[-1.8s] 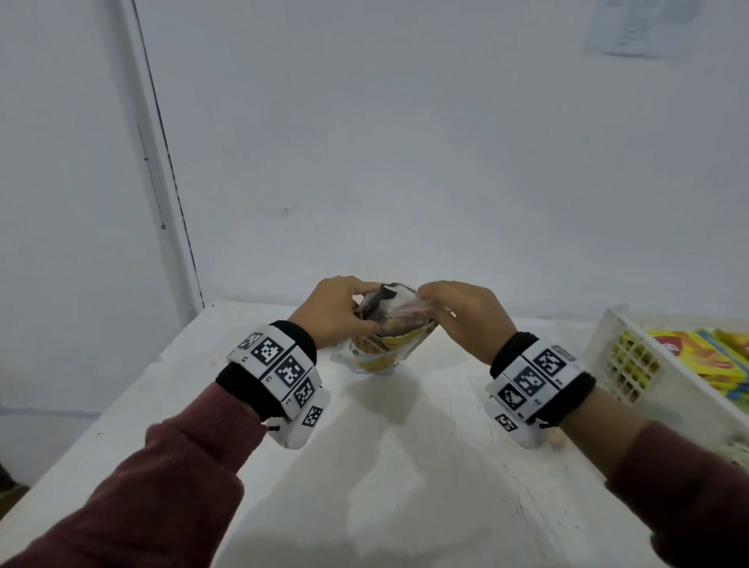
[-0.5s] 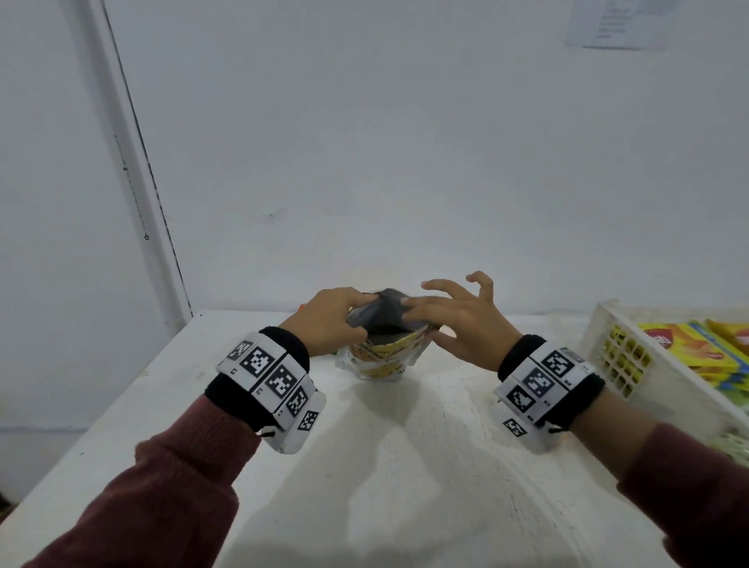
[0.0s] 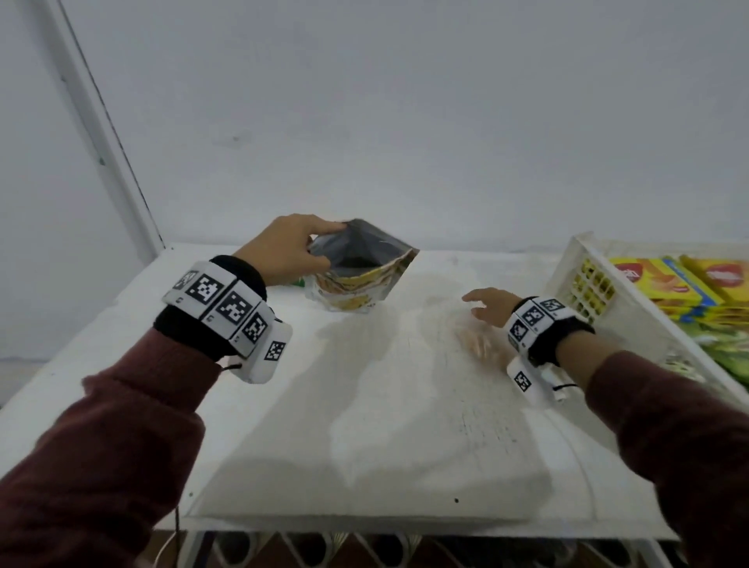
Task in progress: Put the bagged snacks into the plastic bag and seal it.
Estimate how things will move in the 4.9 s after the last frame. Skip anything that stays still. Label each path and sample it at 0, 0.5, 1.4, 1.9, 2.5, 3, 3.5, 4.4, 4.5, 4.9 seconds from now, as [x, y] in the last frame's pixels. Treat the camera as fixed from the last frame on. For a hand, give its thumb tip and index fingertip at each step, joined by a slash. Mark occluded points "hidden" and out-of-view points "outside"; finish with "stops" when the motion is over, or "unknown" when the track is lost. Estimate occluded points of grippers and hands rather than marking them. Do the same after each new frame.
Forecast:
jackfruit chips pouch: [358, 273] [361, 272] [358, 270] [359, 268] [359, 268] [347, 279] [327, 278] [362, 270] stops
small clear snack packet: [480, 342] [480, 342] [450, 315] [452, 316] [446, 318] [350, 212] [327, 243] hidden hidden hidden
small clear snack packet: hidden hidden hidden hidden hidden hidden hidden [521, 338] [521, 338] [494, 362]
left hand: [326, 258]/[347, 223] [326, 259]/[347, 223] [321, 253]/[345, 219] [324, 252]/[348, 218] [330, 250]/[348, 217] [337, 256]/[345, 244] [325, 260]/[344, 219] [340, 229]/[352, 222] [339, 229]/[353, 215] [337, 229]/[350, 214]
right hand: [473, 308]/[462, 296] [462, 300]/[465, 297] [464, 285]/[442, 279] [447, 331]/[445, 301] [458, 315]/[450, 301] [366, 224]/[366, 183] [328, 269]/[329, 263] [476, 261]/[457, 231] [510, 297]/[491, 271] [490, 347]/[481, 331]

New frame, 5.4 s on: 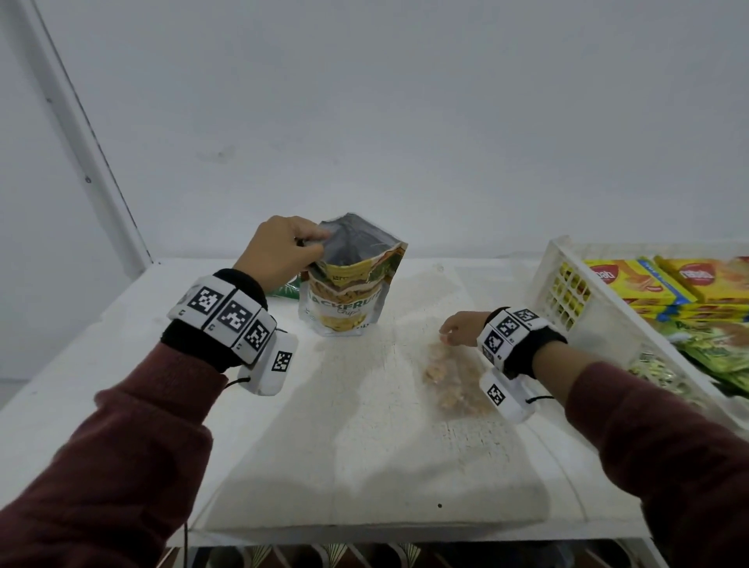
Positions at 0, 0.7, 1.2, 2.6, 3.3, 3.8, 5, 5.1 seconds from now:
jackfruit chips pouch: [349, 280] [347, 278] [347, 278] [346, 277] [330, 282] [307, 287] [325, 288] [323, 288]
small clear snack packet: [454, 381] [455, 380] [434, 334] [417, 337] [357, 174] [294, 220] hidden hidden
left hand: [317, 243]/[331, 226] [319, 238]/[334, 222] [320, 239]/[334, 226] [320, 235]/[334, 225] [316, 238]/[325, 225] [300, 220]/[301, 198] [319, 248]/[316, 247] [318, 249]/[312, 245]
right hand: [443, 337]/[449, 335] [436, 326]/[428, 319] [434, 299]/[435, 298] [416, 351]/[411, 309] [367, 183]/[375, 140] [285, 241]/[306, 228] [323, 284]/[322, 251] [321, 280]/[321, 251]

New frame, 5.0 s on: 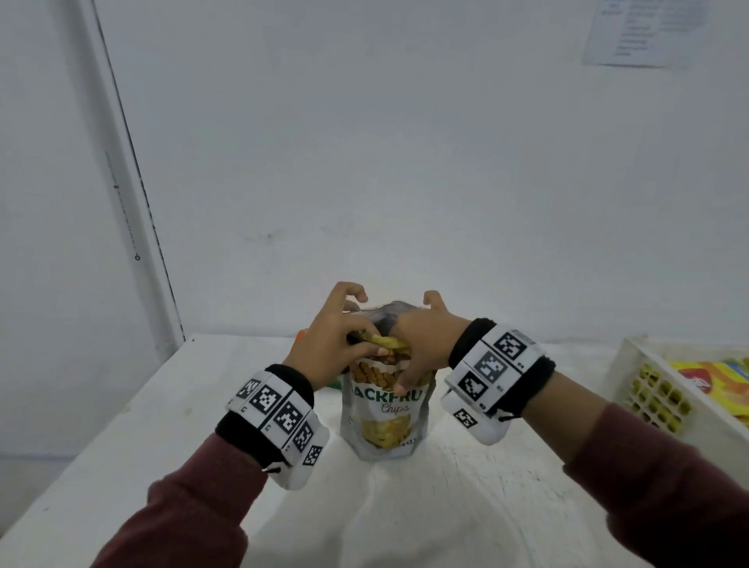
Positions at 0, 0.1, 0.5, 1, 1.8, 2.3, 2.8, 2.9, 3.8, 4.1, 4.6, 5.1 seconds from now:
left hand: [383, 347]/[379, 346] [381, 349]/[377, 345] [379, 347]/[378, 319] [391, 361]/[383, 347] [378, 337]/[371, 341] [384, 354]/[381, 353] [350, 311]/[357, 323] [352, 312]/[358, 325] [346, 309]/[351, 323] [342, 307]/[346, 322] [335, 307]/[336, 324] [332, 306]/[335, 321]
right hand: [386, 388]/[381, 346] [384, 385]/[381, 348] [377, 386]/[370, 345] [385, 392]/[382, 351] [392, 443]/[372, 398] [394, 319]/[433, 260] [355, 321]/[363, 321] [349, 315]/[356, 315] [370, 307]/[377, 312] [381, 307]/[385, 311] [393, 311]/[397, 318] [410, 314]/[419, 315]

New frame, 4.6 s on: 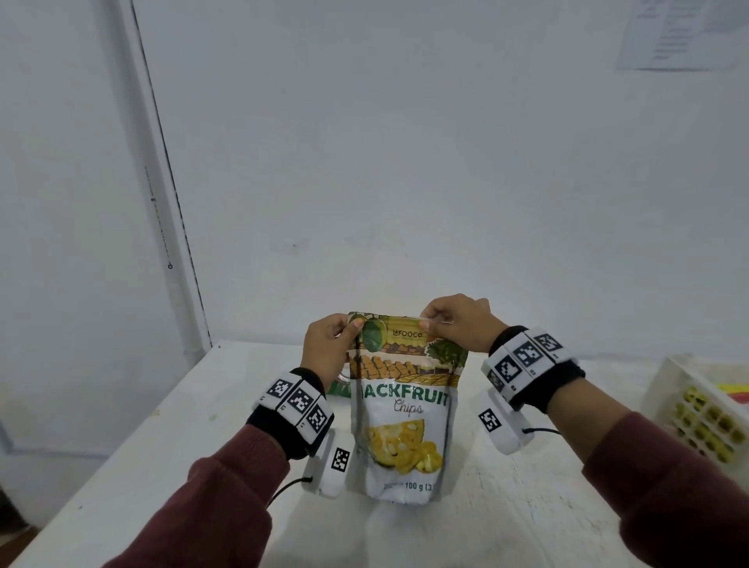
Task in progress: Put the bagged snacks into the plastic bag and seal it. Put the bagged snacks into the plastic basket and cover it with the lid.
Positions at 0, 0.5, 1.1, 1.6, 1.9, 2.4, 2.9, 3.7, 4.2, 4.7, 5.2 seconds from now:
jackfruit chips pouch: [405, 405] [403, 401] [401, 400] [405, 390] [416, 372] [452, 344] [453, 338] [450, 365] [448, 381] [439, 408] [443, 441]
orange Pina biscuit pouch: [341, 384] [341, 384] [341, 384] [341, 384] [341, 384] [377, 368] [374, 374] [370, 452] [372, 451] [330, 422] [271, 440]
left hand: [357, 319]/[358, 336] [354, 317]/[357, 332] [398, 374]/[376, 353] [397, 371]/[390, 353] [416, 374]/[407, 369] [375, 350]/[364, 337] [353, 391]/[345, 369] [353, 422]/[314, 418] [352, 434]/[321, 423] [320, 413]/[306, 381] [304, 434]/[303, 365]
right hand: [415, 323]/[420, 331] [433, 327]/[443, 328] [435, 322]/[444, 330] [406, 394]/[405, 375] [420, 370]/[414, 359] [461, 369]/[446, 344] [459, 364]/[447, 340] [460, 398]/[440, 366] [451, 393]/[439, 375] [439, 432]/[443, 401] [432, 464]/[460, 426]

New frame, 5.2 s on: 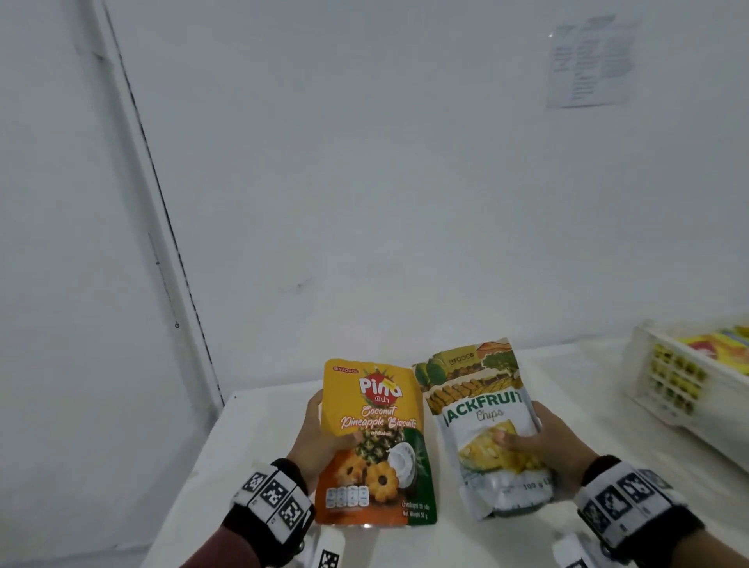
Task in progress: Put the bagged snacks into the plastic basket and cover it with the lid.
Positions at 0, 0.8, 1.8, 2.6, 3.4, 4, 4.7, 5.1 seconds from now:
jackfruit chips pouch: [486, 429] outside outside outside outside outside outside outside
orange Pina biscuit pouch: [374, 444] outside outside outside outside outside outside outside
white plastic basket of snacks: [696, 381] [696, 381] [696, 381] [696, 381] [696, 381] [696, 381] [696, 381] outside
left hand: [372, 448]/[341, 393] [675, 388]/[608, 327] outside outside outside outside [738, 364]/[701, 375] outside
right hand: [487, 446]/[492, 415] outside outside outside outside outside outside outside

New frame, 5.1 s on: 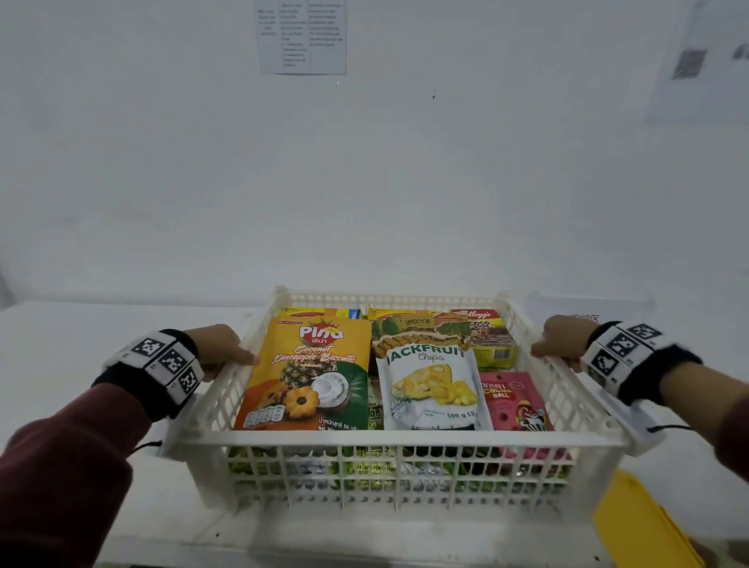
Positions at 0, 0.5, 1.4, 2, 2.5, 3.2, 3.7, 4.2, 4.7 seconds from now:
white plastic basket of snacks: [400, 401] [399, 395] [148, 419] [81, 398] [118, 351] [138, 337] [134, 329] stops
left hand: [253, 365]/[228, 361] [238, 371]/[217, 368] outside outside outside outside outside [92, 319]/[104, 323] [286, 367]/[291, 338]
right hand: [533, 347]/[561, 355] [520, 348]/[560, 348] [280, 336]/[296, 344] [189, 321]/[187, 317] [197, 295]/[194, 297] [196, 289]/[199, 294] [162, 295]/[186, 307] [230, 348]/[250, 342] [395, 420]/[418, 401]

